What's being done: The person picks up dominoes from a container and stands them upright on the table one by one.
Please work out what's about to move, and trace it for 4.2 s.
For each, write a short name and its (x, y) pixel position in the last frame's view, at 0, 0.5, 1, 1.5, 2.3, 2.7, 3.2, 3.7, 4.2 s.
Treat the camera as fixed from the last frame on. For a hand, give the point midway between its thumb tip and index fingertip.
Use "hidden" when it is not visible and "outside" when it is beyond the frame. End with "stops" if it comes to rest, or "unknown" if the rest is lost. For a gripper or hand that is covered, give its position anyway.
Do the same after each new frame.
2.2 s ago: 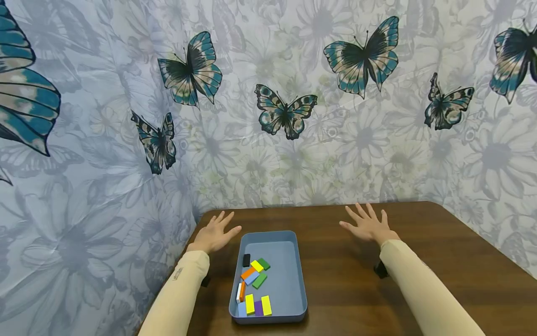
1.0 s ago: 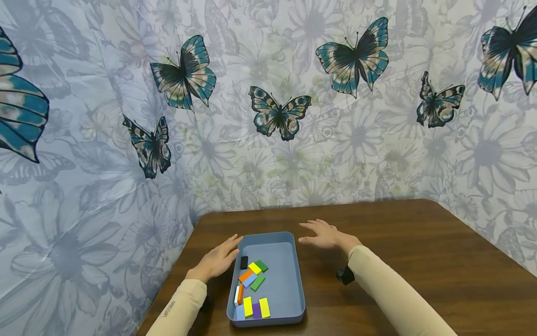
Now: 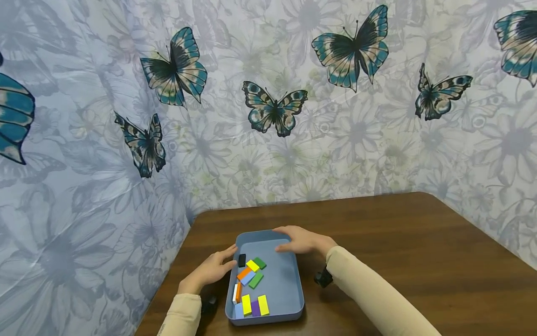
right hand: (273, 242) (258, 255) (256, 263) (258, 266) (258, 271) stops

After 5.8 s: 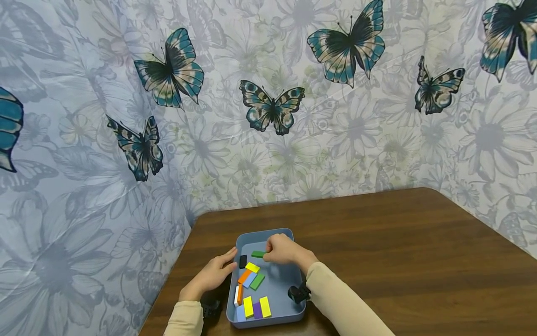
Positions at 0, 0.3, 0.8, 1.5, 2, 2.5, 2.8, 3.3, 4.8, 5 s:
dark green domino: (259, 254) (261, 248) (275, 245) (296, 242) (302, 240) (309, 242) (312, 245) (314, 245) hidden hidden

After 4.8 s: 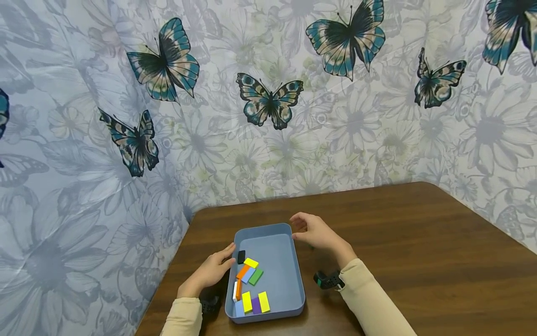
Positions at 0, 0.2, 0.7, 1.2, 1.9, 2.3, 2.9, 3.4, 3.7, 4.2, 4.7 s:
light green domino: (256, 277) (256, 277) (256, 277) (256, 277) (256, 277) (256, 278) (256, 278) (256, 279) (257, 278) (256, 276) (258, 264)
right hand: (290, 230) (278, 236) (255, 254) (256, 270) (258, 276) (259, 278) (260, 280) (259, 280) (259, 279) (258, 276) (260, 265)

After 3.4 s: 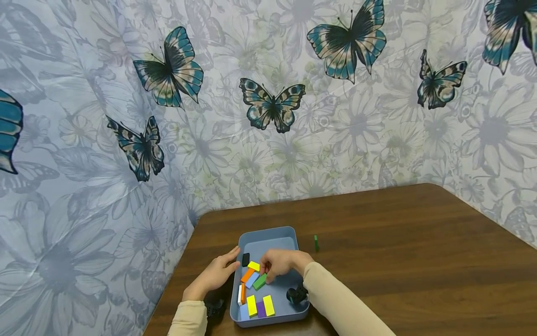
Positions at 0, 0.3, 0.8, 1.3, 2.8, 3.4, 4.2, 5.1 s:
light green domino: (260, 281) (261, 281) (260, 279) (261, 267) (279, 244) (288, 236) (302, 228) (321, 229)
right hand: (263, 282) (263, 281) (262, 278) (264, 267) (282, 241) (288, 231) (302, 224) (320, 227)

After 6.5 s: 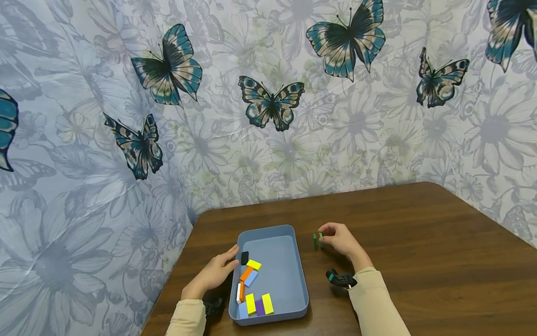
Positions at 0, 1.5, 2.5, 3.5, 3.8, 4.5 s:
right hand: (319, 237) (321, 226) (258, 256) (261, 285) (262, 290) (265, 297)

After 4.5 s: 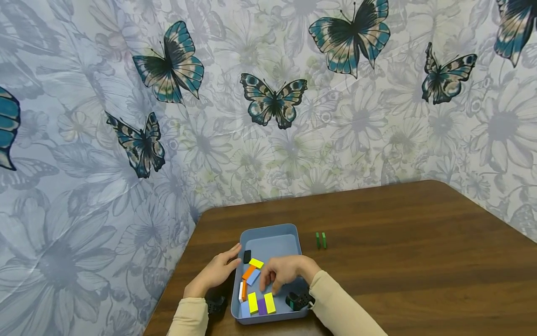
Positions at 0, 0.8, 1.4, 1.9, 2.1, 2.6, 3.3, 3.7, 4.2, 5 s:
yellow domino: (270, 303) (270, 302) (271, 303) (271, 303) (270, 302) (272, 297) (276, 287) (278, 277) (286, 258) (305, 238)
right hand: (267, 296) (268, 299) (271, 301) (272, 302) (273, 300) (274, 294) (278, 284) (279, 274) (287, 257) (307, 235)

